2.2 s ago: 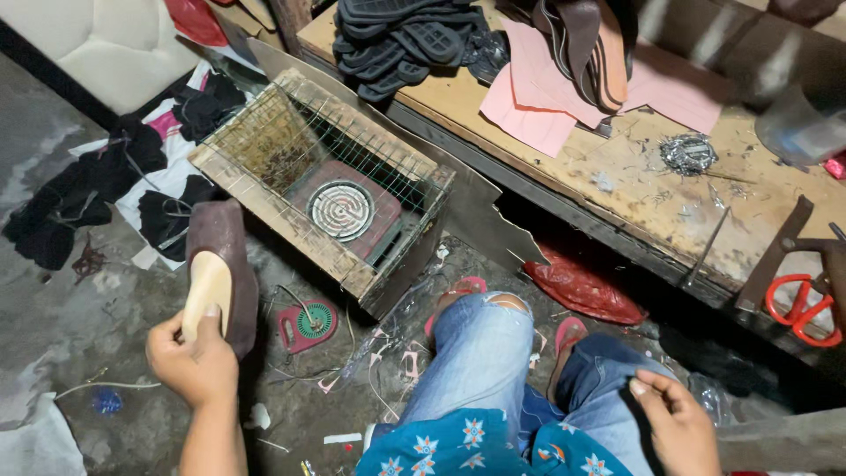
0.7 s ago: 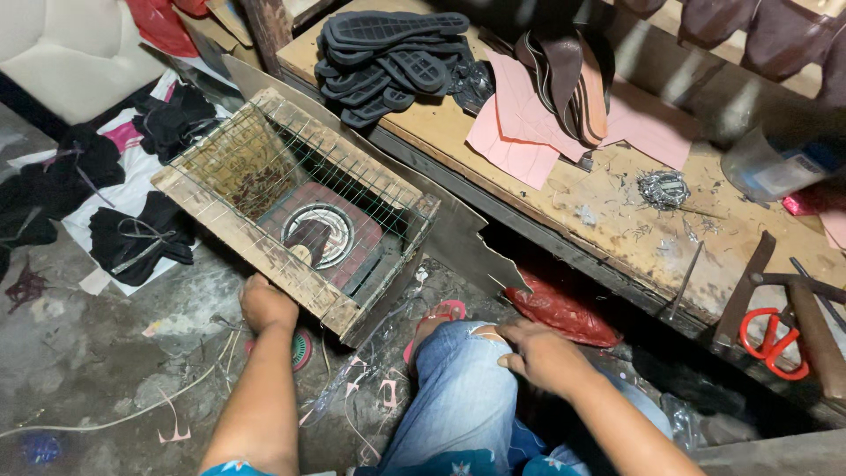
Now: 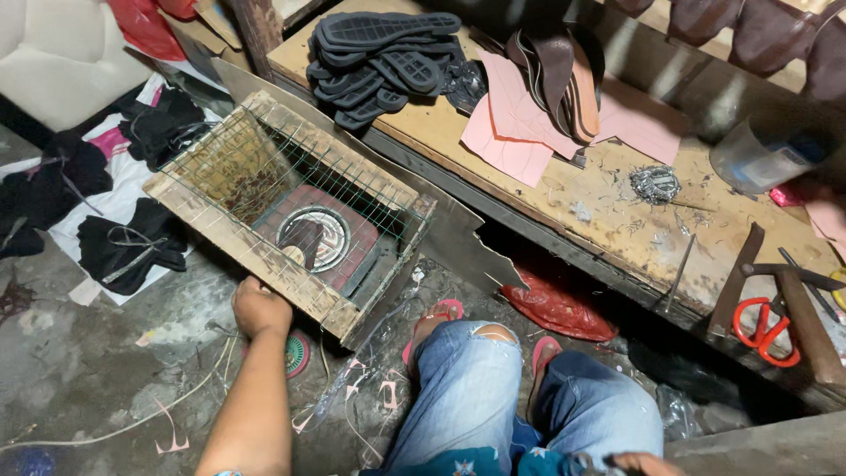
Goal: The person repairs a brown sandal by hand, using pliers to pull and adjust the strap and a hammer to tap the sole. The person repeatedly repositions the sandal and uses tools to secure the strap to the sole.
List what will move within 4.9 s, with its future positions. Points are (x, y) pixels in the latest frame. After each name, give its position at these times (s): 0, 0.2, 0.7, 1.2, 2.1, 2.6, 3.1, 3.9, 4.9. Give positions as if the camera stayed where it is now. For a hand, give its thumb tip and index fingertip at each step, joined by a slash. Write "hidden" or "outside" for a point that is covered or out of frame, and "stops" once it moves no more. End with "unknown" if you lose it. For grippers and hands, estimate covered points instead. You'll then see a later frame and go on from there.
brown sandal on a shoe last: (296, 253) (299, 253) (298, 256) (295, 251) (226, 413) (509, 390) (607, 411) (593, 409) (602, 431)
metal pliers: (591, 464) (613, 348) (457, 284) (422, 278) (617, 373) (676, 384) (677, 416) outside outside
left hand: (271, 268)/(266, 265) (278, 271)/(273, 267) (281, 268)/(274, 263) (267, 278)/(269, 264) (196, 392)/(199, 393) (499, 347)/(507, 354) (613, 450)/(626, 383) (656, 446)/(693, 406) (625, 471)/(676, 447)
right hand: (606, 451)/(622, 448) (610, 329)/(604, 334) (449, 293)/(457, 267) (430, 279)/(437, 255) (600, 382)/(616, 365) (645, 387)/(643, 366) (651, 413)/(656, 404) outside/(645, 460) outside

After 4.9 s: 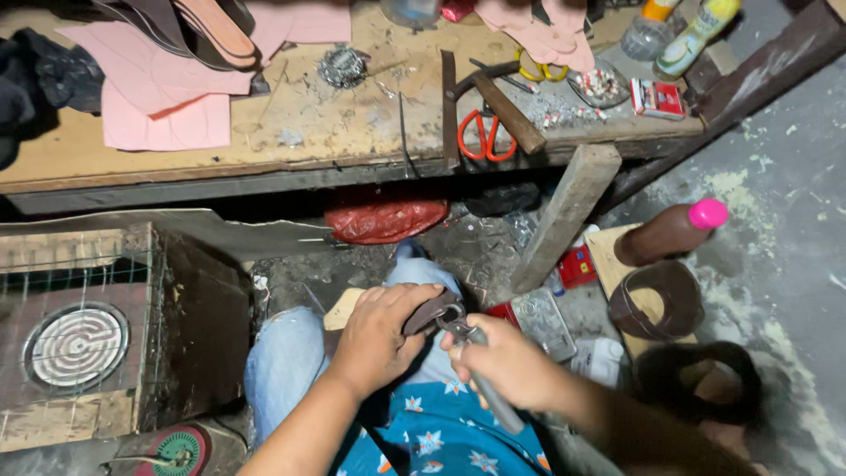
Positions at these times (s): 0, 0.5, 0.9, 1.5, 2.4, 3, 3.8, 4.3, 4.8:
brown sandal on a shoe last: (383, 321) (395, 296) (399, 294) (366, 318) (371, 304) (379, 304) (380, 309) (387, 298) (385, 303)
metal pliers: (476, 360) (442, 331) (460, 343) (456, 305) (457, 281) (465, 306) (463, 290) (474, 306) (456, 277)
left hand: (421, 335)/(436, 289) (405, 308)/(407, 260) (402, 313)/(400, 256) (428, 309)/(420, 258) (434, 292)/(422, 250) (421, 304)/(426, 243) (429, 313)/(429, 252) (427, 291)/(429, 250) (429, 296)/(430, 255)
right hand: (461, 353)/(451, 347) (425, 325)/(419, 308) (442, 334)/(431, 314) (448, 328)/(453, 306) (440, 281)/(456, 270) (456, 300)/(453, 286) (455, 300)/(468, 274) (446, 292)/(455, 288) (457, 299)/(468, 282)

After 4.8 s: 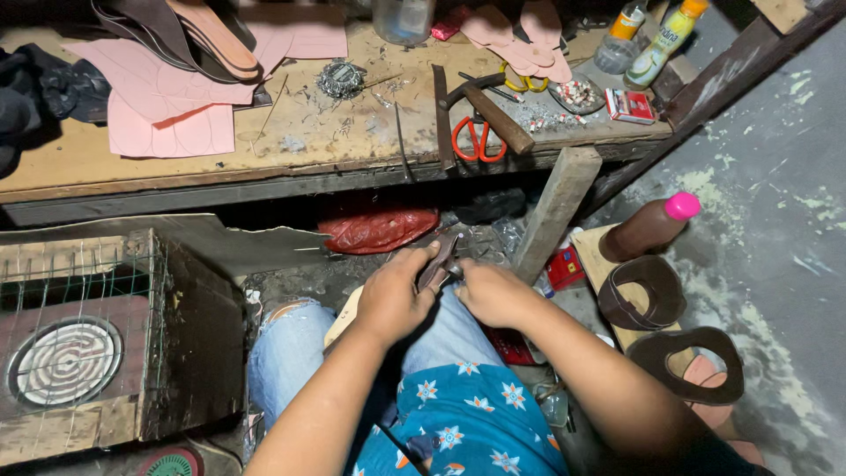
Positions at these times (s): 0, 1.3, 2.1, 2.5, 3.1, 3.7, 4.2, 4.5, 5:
brown sandal on a shoe last: (394, 294) (393, 303) (384, 308) (382, 316) (386, 306) (375, 323) (382, 308) (384, 307) (383, 317)
metal pliers: (457, 271) (460, 290) (452, 297) (462, 292) (462, 293) (470, 294) (461, 293) (468, 295) (474, 292)
left hand: (436, 284)/(436, 245) (437, 301)/(437, 257) (432, 287)/(425, 258) (443, 300)/(431, 259) (439, 286)/(434, 253) (450, 304)/(437, 266) (436, 292)/(436, 261) (438, 277)/(434, 256) (447, 301)/(442, 262)
right hand: (460, 291)/(469, 275) (454, 301)/(463, 281) (459, 319)/(462, 302) (476, 312)/(477, 298) (464, 324)/(472, 305) (479, 317)/(478, 292) (468, 319)/(471, 299) (464, 312)/(462, 292) (493, 315)/(492, 302)

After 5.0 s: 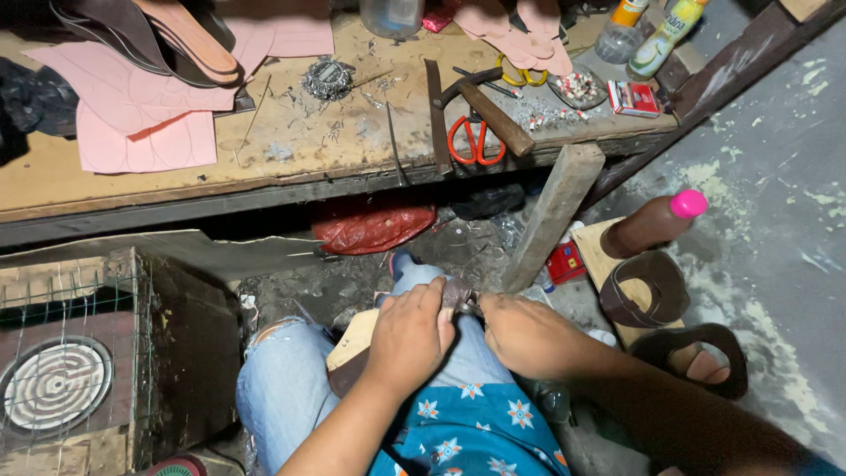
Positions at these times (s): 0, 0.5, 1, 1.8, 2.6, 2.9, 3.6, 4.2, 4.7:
metal pliers: (475, 305) (463, 300) (458, 302) (470, 312) (470, 316) (457, 308) (460, 318) (451, 310) (455, 327)
left hand: (447, 319)/(440, 279) (442, 305)/(435, 278) (443, 301)/(440, 272) (451, 307)/(444, 282) (456, 322)/(450, 287) (445, 304)/(440, 283) (444, 314)/(444, 290) (440, 303)/(441, 288) (444, 325)/(444, 295)
right hand: (495, 330)/(494, 316) (476, 316)/(476, 296) (468, 320)/(473, 305) (474, 324)/(476, 306) (484, 331)/(488, 318) (462, 323)/(468, 311) (465, 327)/(469, 313) (457, 326)/(460, 314) (461, 339)/(462, 326)

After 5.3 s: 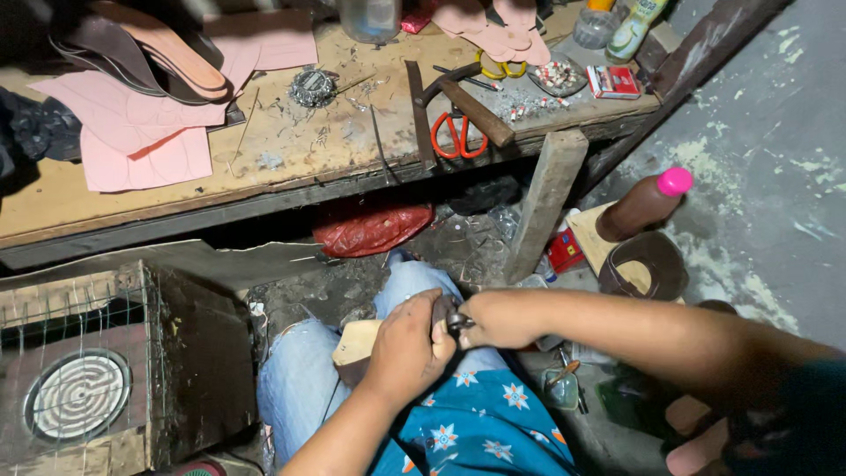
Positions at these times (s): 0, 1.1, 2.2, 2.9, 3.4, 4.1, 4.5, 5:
brown sandal on a shoe last: (383, 341) (384, 337) (385, 312) (385, 342) (385, 345) (389, 345) (390, 347) (382, 347)
metal pliers: (460, 323) (449, 343) (487, 384) stops
wooden-handled hammer: (472, 110) (472, 110) (467, 101) (497, 266) (474, 287) (501, 278) (532, 276) (487, 289)
left hand: (439, 327)/(436, 289) (419, 328)/(424, 293) (430, 301)/(426, 273) (417, 323)/(424, 270) (419, 330)/(429, 289) (418, 321)/(427, 287) (416, 325)/(426, 297) (403, 338)/(392, 301)
right hand: (464, 340)/(472, 328) (435, 377)/(444, 367) (474, 135)/(500, 116) (482, 294)/(488, 272) (464, 308)/(464, 288) (490, 302)/(488, 289) (500, 297)/(499, 293) (488, 313)/(480, 291)

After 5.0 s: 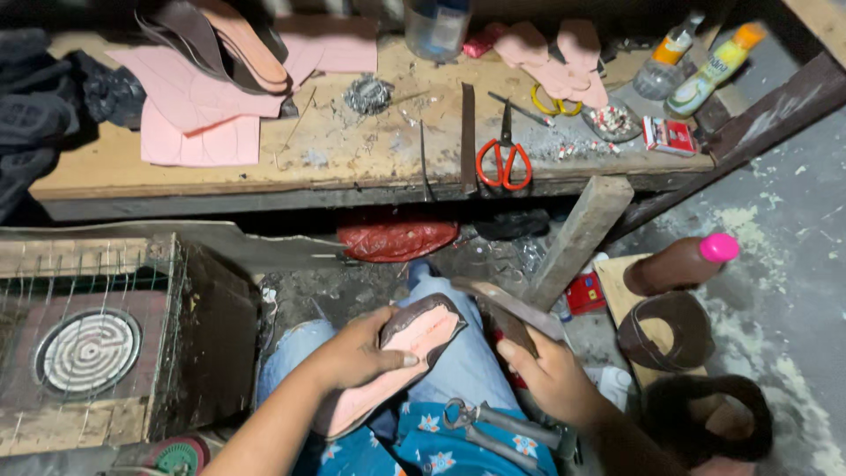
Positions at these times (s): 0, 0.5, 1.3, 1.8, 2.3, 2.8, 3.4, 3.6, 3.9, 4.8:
brown sandal on a shoe last: (393, 365) (391, 363) (396, 364) (408, 331) (404, 337) (389, 358) (377, 332) (331, 324) (265, 362) (262, 368)
wooden-handled hammer: (510, 327) (486, 311) (601, 295) (555, 281) (519, 306) (578, 342) (523, 274) (503, 209) (487, 147) (452, 155)
left hand: (416, 360)/(410, 319) (409, 360)/(400, 327) (408, 359)/(403, 326) (407, 343)/(405, 291) (417, 350)/(411, 310) (432, 365)/(428, 321) (400, 341)/(380, 294) (342, 327)/(319, 284) (243, 343)/(230, 295) (202, 309)/(200, 307)
right hand: (507, 350)/(501, 325) (494, 355)/(494, 331) (567, 324)/(558, 319) (552, 322)/(565, 277) (521, 346)/(523, 296) (566, 371)/(569, 326) (527, 305)/(529, 260) (517, 238)/(516, 198) (506, 165)/(505, 136) (256, 313)/(254, 303)

